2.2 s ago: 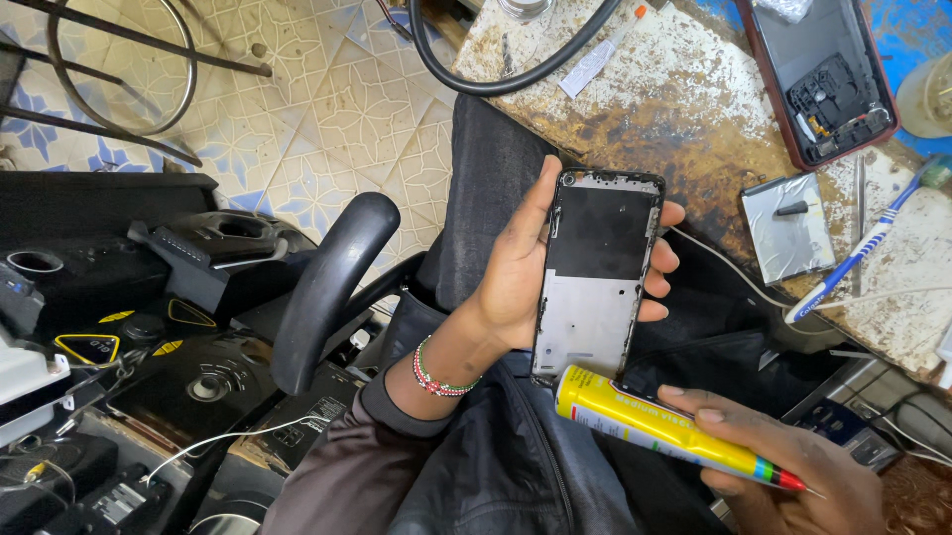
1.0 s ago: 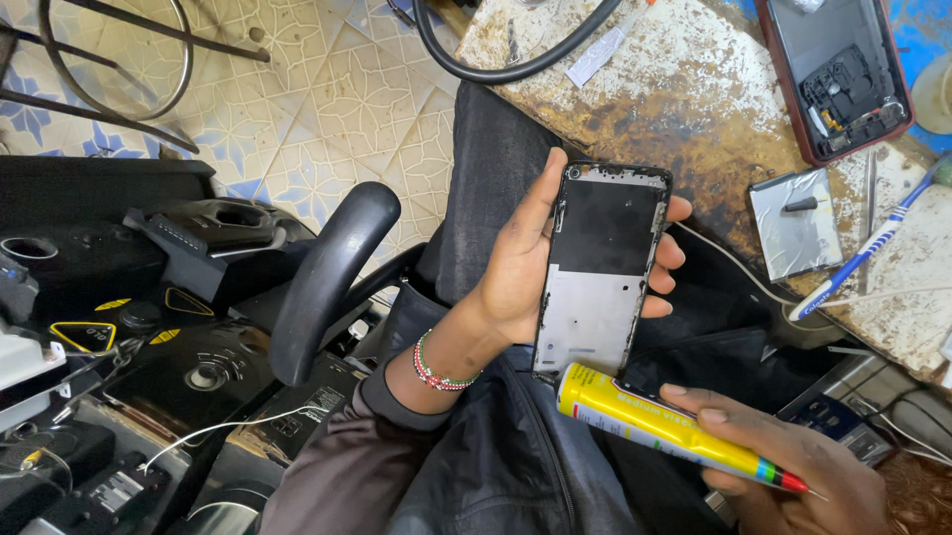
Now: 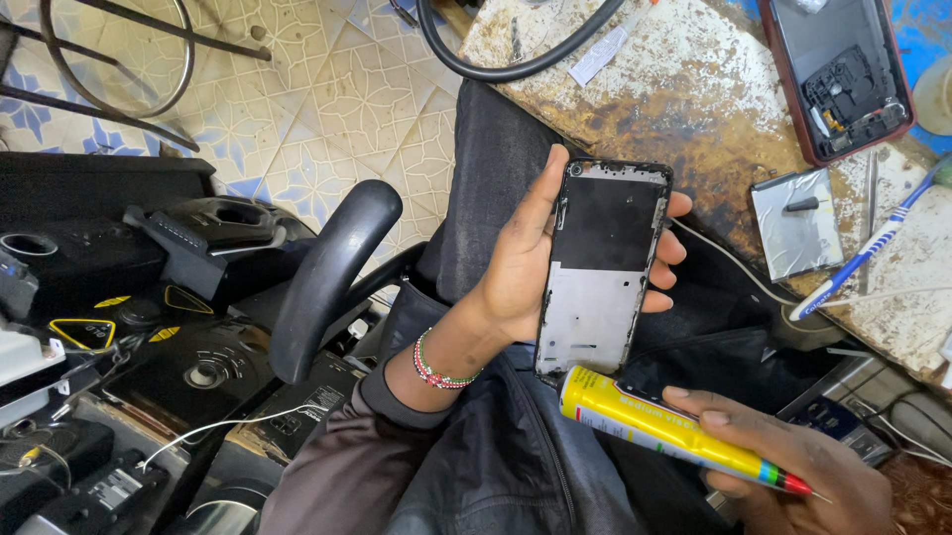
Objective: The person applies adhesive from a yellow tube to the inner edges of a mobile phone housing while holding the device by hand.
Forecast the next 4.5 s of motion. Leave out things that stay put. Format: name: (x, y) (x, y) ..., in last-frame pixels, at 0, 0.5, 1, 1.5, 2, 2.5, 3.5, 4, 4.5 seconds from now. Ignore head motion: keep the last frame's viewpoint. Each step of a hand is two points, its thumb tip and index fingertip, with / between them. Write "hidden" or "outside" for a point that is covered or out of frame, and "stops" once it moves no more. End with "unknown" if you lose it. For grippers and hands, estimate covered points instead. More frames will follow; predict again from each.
black and silver phone housing: (602, 270) (601, 267) (598, 267) (588, 260) (575, 254) stops
yellow adhesive tube: (675, 432) (675, 431) (677, 428) (687, 420) (689, 418) (693, 416) (703, 416) (701, 419) (708, 414)
left hand: (553, 152)/(688, 208) (550, 151)/(683, 204) (545, 159)/(677, 195) (524, 161)/(661, 182) (501, 175)/(641, 171) (496, 182)/(639, 174) (489, 203)/(638, 178) stops
right hand: (716, 471)/(702, 413) (716, 468)/(702, 410) (714, 463)/(704, 409) (728, 453)/(714, 402) (729, 451)/(718, 401) (729, 445)/(719, 397) (740, 449)/(731, 395) (740, 451)/(732, 400) (751, 450)/(739, 396)

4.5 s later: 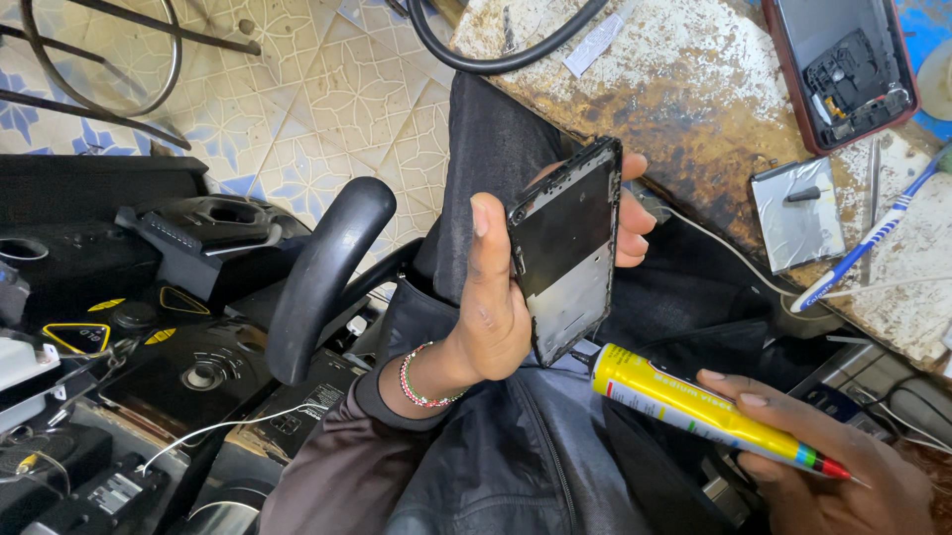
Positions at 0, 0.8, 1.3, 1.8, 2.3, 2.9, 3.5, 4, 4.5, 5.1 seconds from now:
yellow adhesive tube: (710, 412) (718, 406) (723, 405) (727, 401) (733, 402) (748, 393) (749, 392) (749, 392) (756, 390) (757, 393)
left hand: (481, 204)/(631, 176) (479, 211)/(635, 195) (476, 213)/(637, 201) (473, 214)/(631, 185) (478, 215)/(636, 186) (477, 217)/(638, 190) (476, 214)/(636, 183) stops
right hand: (753, 448)/(740, 394) (759, 438)/(747, 384) (765, 439)/(753, 385) (767, 434)/(761, 376) (774, 431)/(766, 377) (788, 435)/(780, 381) (789, 431)/(781, 378) (789, 432)/(784, 380) stops

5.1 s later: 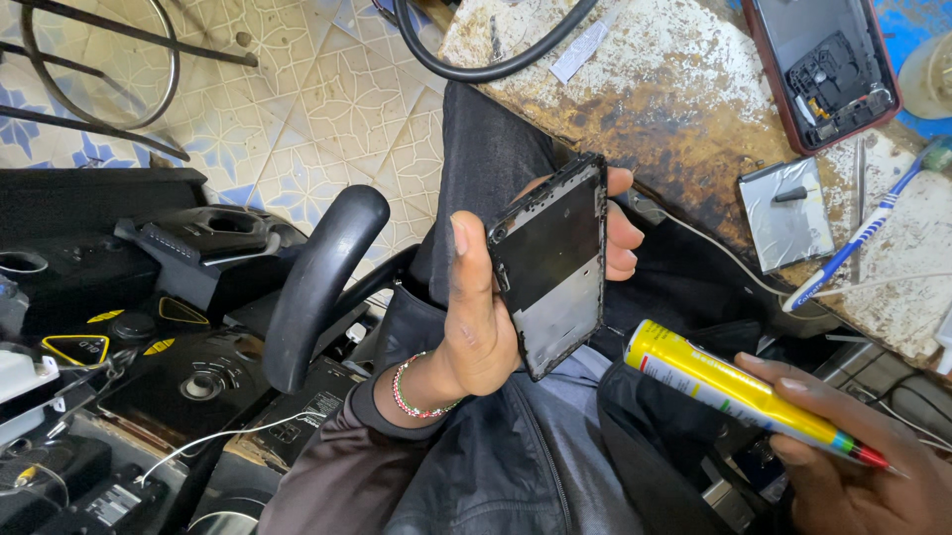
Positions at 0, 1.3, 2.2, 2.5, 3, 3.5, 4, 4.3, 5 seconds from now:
black and silver phone housing: (550, 267) (622, 242) (692, 280) (672, 299) (672, 279) (671, 284) stops
yellow adhesive tube: (745, 394) (759, 406) (852, 319) (823, 330) outside (866, 358) (877, 356) (865, 357) (865, 370)
left hand: (457, 223)/(615, 186) (517, 167)/(630, 120) (601, 257)/(679, 212) (572, 247)/(670, 252) (611, 272)/(681, 238) (615, 278)/(681, 244) (616, 282)/(684, 248) stops
right hand: (783, 432)/(778, 379) (775, 366)/(765, 360) (913, 336)/(900, 290) (904, 335)/(874, 297) outside (910, 428)/(935, 381) (917, 425)/(937, 381) (908, 427)/(930, 382) (916, 431)/(926, 388)

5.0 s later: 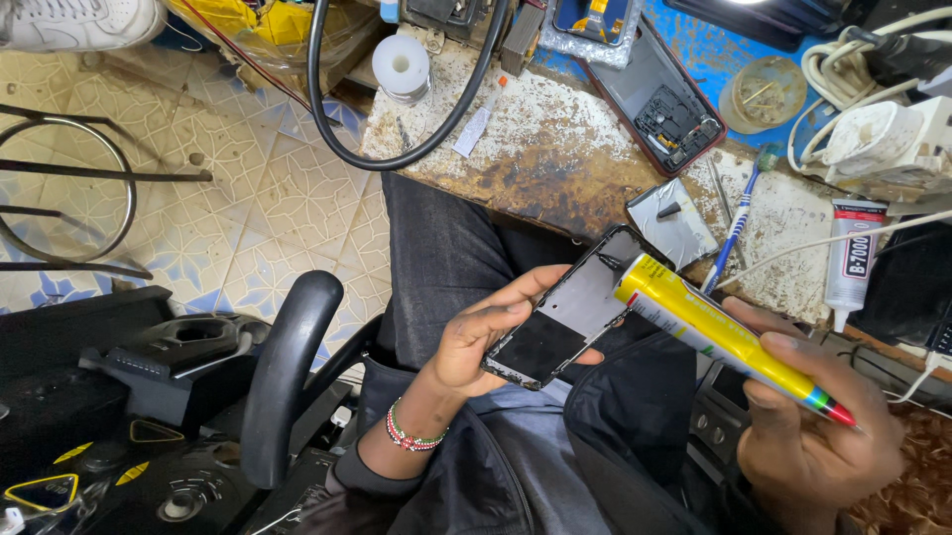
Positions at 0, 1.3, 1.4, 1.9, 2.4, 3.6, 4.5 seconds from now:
yellow adhesive tube: (723, 337) (739, 332) (739, 332) (728, 339) (715, 347) (700, 355) (695, 359)
right hand: (764, 377)/(771, 342) (777, 375)/(787, 345) (776, 375)/(785, 343) (770, 379)/(773, 350) (761, 387)/(759, 352) (744, 394)/(742, 359) (742, 399)/(741, 359)

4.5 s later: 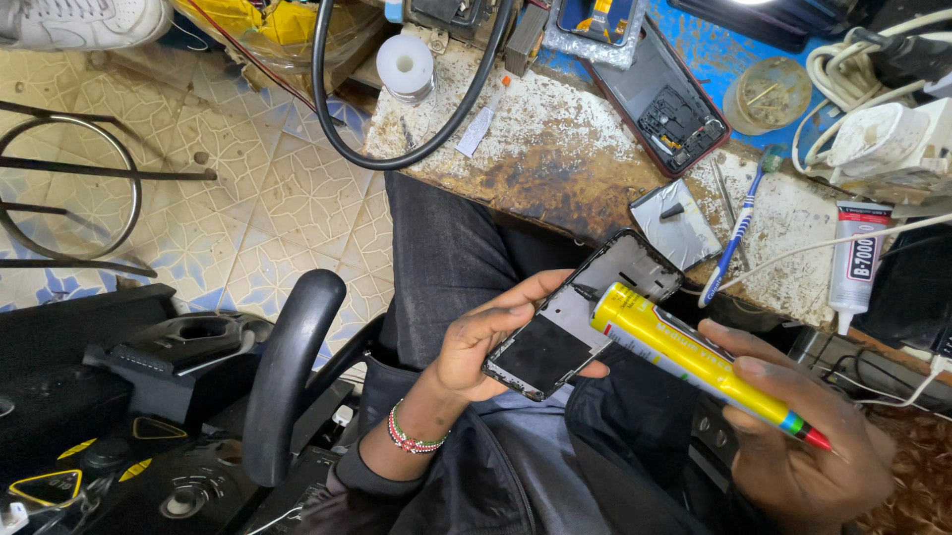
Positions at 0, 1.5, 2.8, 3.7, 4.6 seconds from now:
yellow adhesive tube: (699, 361) (682, 369) (674, 371) (686, 364) (685, 366)
right hand: (745, 401)/(745, 362) (724, 395)/(723, 363) (712, 405)/(716, 367) (728, 397)/(728, 361) (726, 398)/(728, 365)

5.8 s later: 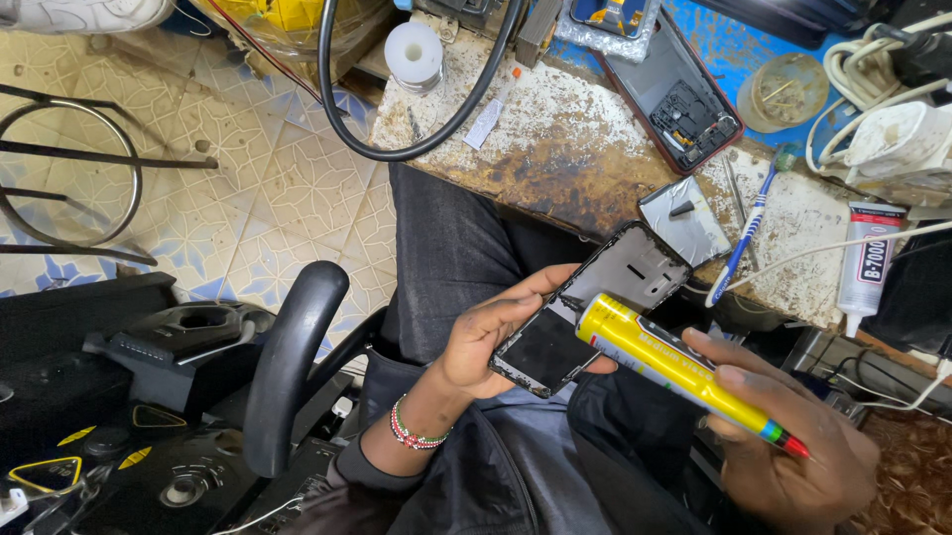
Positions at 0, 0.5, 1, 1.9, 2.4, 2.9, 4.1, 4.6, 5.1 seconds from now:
yellow adhesive tube: (681, 370) (673, 374) (672, 378) (661, 384) (659, 383) (646, 388) (639, 391) (628, 398) (631, 396)
right hand: (722, 407)/(725, 366) (708, 406)/(715, 371) (712, 416)/(715, 379) (707, 410)/(702, 384) (706, 404)/(694, 383) (709, 410)/(685, 387) (696, 412)/(675, 389) (681, 427)/(666, 401) (683, 421)/(670, 399)

